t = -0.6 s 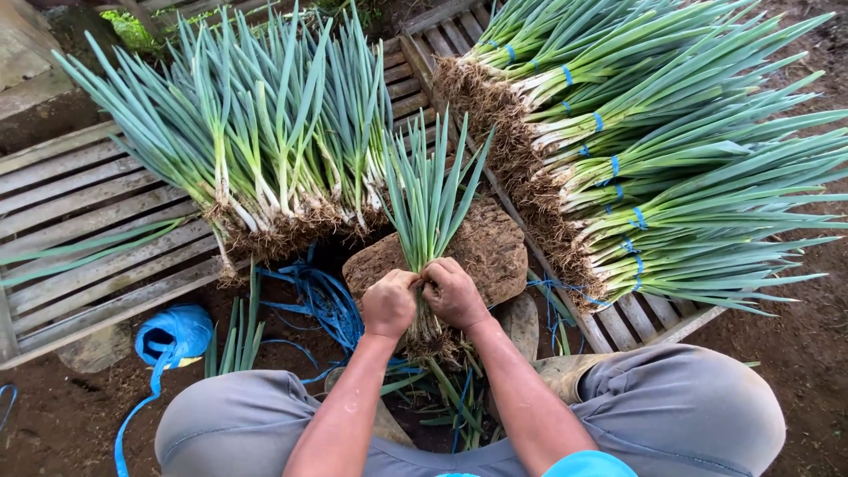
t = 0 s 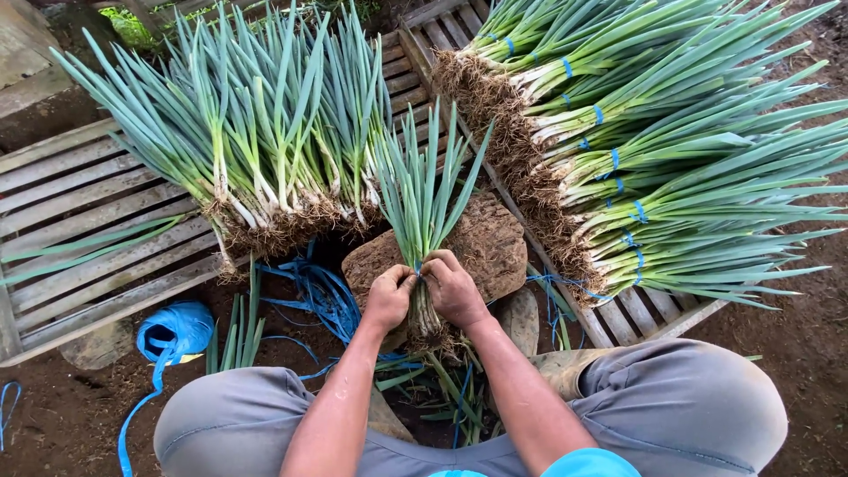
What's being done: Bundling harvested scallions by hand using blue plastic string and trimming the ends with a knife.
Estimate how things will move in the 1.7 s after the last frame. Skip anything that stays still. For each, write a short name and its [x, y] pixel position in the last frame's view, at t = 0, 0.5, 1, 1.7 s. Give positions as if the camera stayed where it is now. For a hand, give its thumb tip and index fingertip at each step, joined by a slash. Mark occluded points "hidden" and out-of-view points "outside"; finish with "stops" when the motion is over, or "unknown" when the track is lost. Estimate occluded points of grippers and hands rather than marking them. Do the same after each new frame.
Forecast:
left hand: [416, 280]/[420, 281] [418, 279]/[420, 281] [417, 278]/[418, 282] [403, 264]/[405, 268]
right hand: [426, 276]/[422, 273] [423, 279]/[420, 278] [433, 281]/[434, 279] [417, 276]/[443, 258]

